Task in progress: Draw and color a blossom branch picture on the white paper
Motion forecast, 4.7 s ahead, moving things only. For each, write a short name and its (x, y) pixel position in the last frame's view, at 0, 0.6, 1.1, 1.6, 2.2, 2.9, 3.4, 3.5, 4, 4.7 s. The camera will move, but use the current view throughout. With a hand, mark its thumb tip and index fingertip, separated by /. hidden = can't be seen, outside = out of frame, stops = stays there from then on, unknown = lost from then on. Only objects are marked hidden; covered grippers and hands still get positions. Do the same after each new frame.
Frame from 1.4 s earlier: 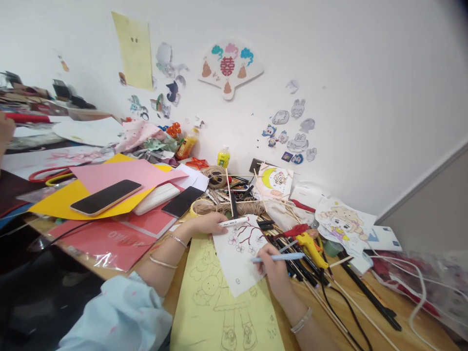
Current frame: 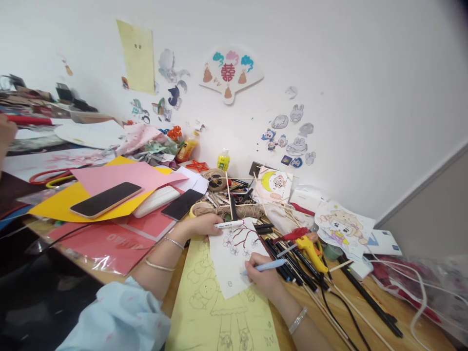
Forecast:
white paper with blossom branch drawing: (238, 257) (238, 258) (237, 258) (237, 258) (238, 257) (256, 264) (263, 283) (262, 284) (256, 283) (256, 288)
light blue pen: (267, 266) (266, 265) (267, 264) (267, 264) (297, 261) (310, 259) (302, 270) (301, 269) (305, 253) (346, 297)
white marker with pink end: (230, 224) (229, 224) (229, 224) (229, 224) (230, 218) (238, 221) (250, 250) (250, 250) (240, 238) (244, 238)
left hand: (221, 235)/(220, 235) (222, 235)/(220, 234) (221, 235)/(219, 234) (220, 234)/(220, 234) (223, 229)/(221, 228) (235, 240)/(236, 235) (233, 265)/(235, 262) (234, 266)/(235, 263) (227, 243)/(228, 245) (234, 239)/(234, 240)
right hand: (246, 263)/(254, 274) (245, 264)/(253, 275) (247, 263)/(255, 273) (247, 262)/(255, 272) (276, 243)/(270, 248) (287, 252)/(285, 243) (286, 265)/(285, 262) (287, 266)/(286, 264) (322, 256)/(315, 252) (287, 264)/(285, 262)

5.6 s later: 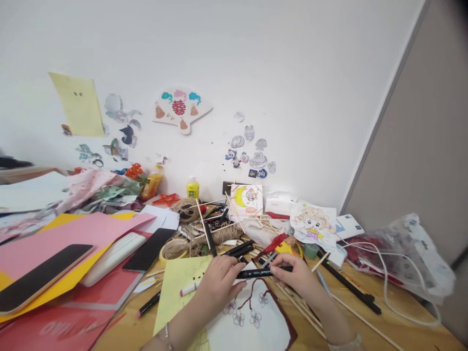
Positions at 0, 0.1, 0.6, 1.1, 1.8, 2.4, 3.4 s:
black marker: (254, 273) (263, 272) (258, 275) (248, 280) (235, 287) (232, 294) (232, 290)
left hand: (243, 282)/(245, 266) (241, 278)/(247, 266) (244, 284)/(241, 277) (206, 301)/(204, 294) (202, 299)/(197, 283) (202, 300)/(195, 288) (203, 300)/(195, 287)
right hand: (268, 267)/(272, 271) (262, 266)/(266, 271) (251, 267)/(248, 274) unknown

